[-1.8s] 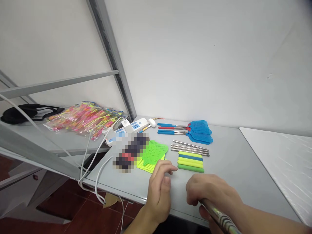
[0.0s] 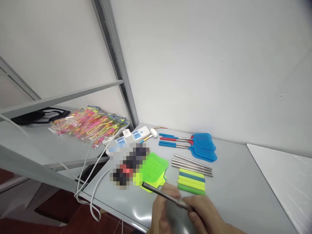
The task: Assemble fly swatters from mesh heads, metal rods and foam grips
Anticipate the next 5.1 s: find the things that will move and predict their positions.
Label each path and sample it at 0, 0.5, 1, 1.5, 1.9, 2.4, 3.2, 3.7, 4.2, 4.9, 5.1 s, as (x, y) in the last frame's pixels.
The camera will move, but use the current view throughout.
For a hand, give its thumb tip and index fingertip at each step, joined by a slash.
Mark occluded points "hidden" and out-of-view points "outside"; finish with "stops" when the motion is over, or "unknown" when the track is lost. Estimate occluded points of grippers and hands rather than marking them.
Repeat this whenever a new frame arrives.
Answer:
metal rod: (168, 197) (173, 182) (184, 177) (198, 164) (208, 150) (197, 152) (201, 155) (201, 155) (201, 155) hidden hidden
left hand: (161, 219)/(179, 196) (166, 174)/(174, 177) (163, 164)/(170, 169) (184, 171)/(185, 157) (190, 155)/(190, 160) (184, 150)/(186, 152) (194, 166)/(198, 167) (189, 153)/(191, 151) (190, 157)/(189, 159) (184, 155)/(183, 156) (183, 154)/(182, 155)
right hand: (191, 217)/(180, 211) (194, 192)/(189, 191) (205, 186)/(205, 193) (201, 175)/(196, 182) (215, 153)/(214, 155) (208, 159)/(207, 162) (211, 165)/(208, 168) (214, 162)/(210, 161) (212, 163)/(207, 163) (186, 137)/(185, 138) (185, 136)/(186, 138)

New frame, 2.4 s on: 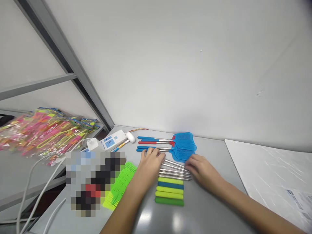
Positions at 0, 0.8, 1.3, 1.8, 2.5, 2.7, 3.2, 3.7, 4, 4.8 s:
metal rod: (175, 163) (175, 175) (175, 175) (175, 175) hidden hidden hidden hidden hidden hidden
blue mesh swatter head: (185, 142) (185, 142) (185, 142) (185, 142) (189, 139) (190, 141) (230, 157) (238, 169) (236, 171) (233, 174)
metal rod: hidden hidden hidden hidden (162, 144) (162, 143) (193, 150) (203, 165) (200, 175) (196, 185)
blue foam grip: hidden hidden hidden hidden (147, 141) (147, 141) (175, 146) (183, 162) (179, 177) (182, 189)
left hand: (163, 159)/(165, 160) (170, 183)/(174, 182) (166, 165)/(169, 161) (168, 167)/(168, 167) (162, 166)/(162, 166) (161, 165)/(160, 165) (149, 154)/(154, 151) (154, 157)/(159, 156) (163, 167)/(167, 164) (187, 193)/(182, 186)
right hand: (187, 165)/(186, 169) (189, 175)/(188, 176) (193, 169)/(190, 168) (191, 170)/(187, 169) (166, 141)/(166, 141) (166, 140)/(167, 142) (199, 153)/(197, 153) (210, 169)/(205, 166) (206, 178)/(202, 175) (202, 185)/(199, 183)

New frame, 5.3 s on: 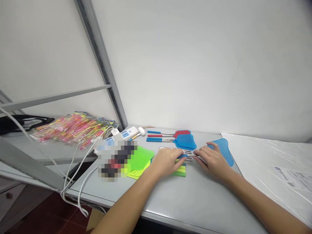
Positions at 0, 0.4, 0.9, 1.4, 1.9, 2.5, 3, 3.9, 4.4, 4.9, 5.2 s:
blue mesh swatter head: (223, 151) (226, 151) (238, 156) (275, 157) (246, 163) (237, 154) (217, 153) (249, 146) (201, 141) (209, 140) (207, 141)
metal rod: (191, 155) (191, 155) (191, 171) (216, 162) (196, 171) (191, 162) (191, 157) (151, 147) (156, 145) (169, 146) hidden
blue foam grip: (180, 156) (176, 159) (169, 162) (160, 167) (183, 179) (175, 183) stops
left hand: (185, 158)/(180, 158) (188, 158)/(183, 158) (193, 173)/(185, 180) (158, 171)/(159, 179) (181, 182)/(180, 179) (192, 165)/(185, 161) (182, 156)/(177, 160) (173, 145)/(174, 148) (167, 150)/(175, 150) (184, 147)/(184, 152) (181, 147)/(185, 150)
right hand: (196, 156)/(195, 156) (196, 155)/(194, 155) (193, 171)/(199, 176) (226, 161)/(228, 162) (203, 171)/(208, 173) (197, 162)/(200, 164) (204, 153)/(206, 146) (225, 142)/(236, 146) (200, 143)/(198, 140) (208, 141)/(207, 138) (208, 142)/(206, 138)

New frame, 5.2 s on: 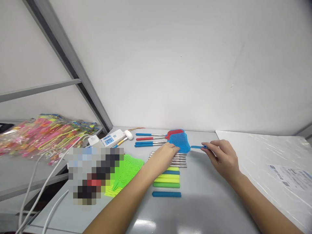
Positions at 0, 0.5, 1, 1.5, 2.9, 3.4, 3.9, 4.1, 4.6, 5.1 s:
blue mesh swatter head: (204, 148) (193, 159) (124, 178) (124, 178) (110, 192) (116, 192) (124, 191) (123, 190) (119, 187) (122, 181)
left hand: (174, 154)/(179, 157) (135, 186)/(139, 171) (105, 205)/(109, 186) (112, 202)/(116, 203) (99, 215)/(104, 216) (123, 212)/(115, 185) (125, 213)/(124, 192) (123, 215)/(121, 190) (114, 207)/(111, 190) (140, 213)/(137, 191)
right hand: (205, 149)/(203, 144) (192, 159)/(190, 157) (132, 189)/(134, 193) (127, 193)/(126, 196) (129, 200)/(119, 201) (128, 222)/(120, 204) (116, 192)/(122, 171) (117, 188)/(124, 168) (116, 195)/(122, 171) (150, 189)/(147, 172)

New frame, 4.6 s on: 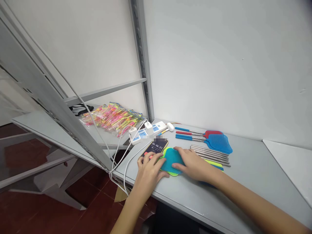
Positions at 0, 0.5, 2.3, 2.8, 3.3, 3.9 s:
blue mesh swatter head: (172, 161) (175, 156) (180, 157) stops
left hand: (167, 174)/(167, 161) (190, 184)/(188, 166) (197, 121)/(204, 119) unknown
right hand: (174, 164)/(174, 149) (202, 167)/(198, 155) unknown

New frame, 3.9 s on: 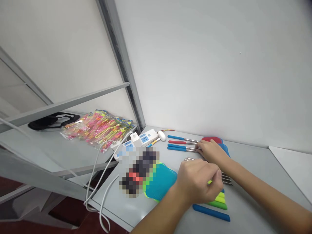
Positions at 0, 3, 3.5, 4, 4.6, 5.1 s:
blue mesh swatter head: (223, 150) (273, 189) (286, 193) (303, 200) (307, 211) outside
metal rod: (193, 150) (231, 194) (235, 183) (236, 176) (238, 180) (240, 192)
blue foam grip: (177, 148) (188, 194) (214, 178) (216, 171) (222, 173) (234, 189)
left hand: (216, 173)/(216, 179) outside/(274, 233) (221, 183)/(225, 172) (230, 176)/(214, 171) (232, 177)/(226, 175) (239, 201)/(220, 195)
right hand: (198, 147)/(198, 151) (248, 196)/(240, 197) (257, 190)/(250, 190) (251, 183)/(245, 181) (242, 184)/(238, 182) (254, 200)/(259, 204)

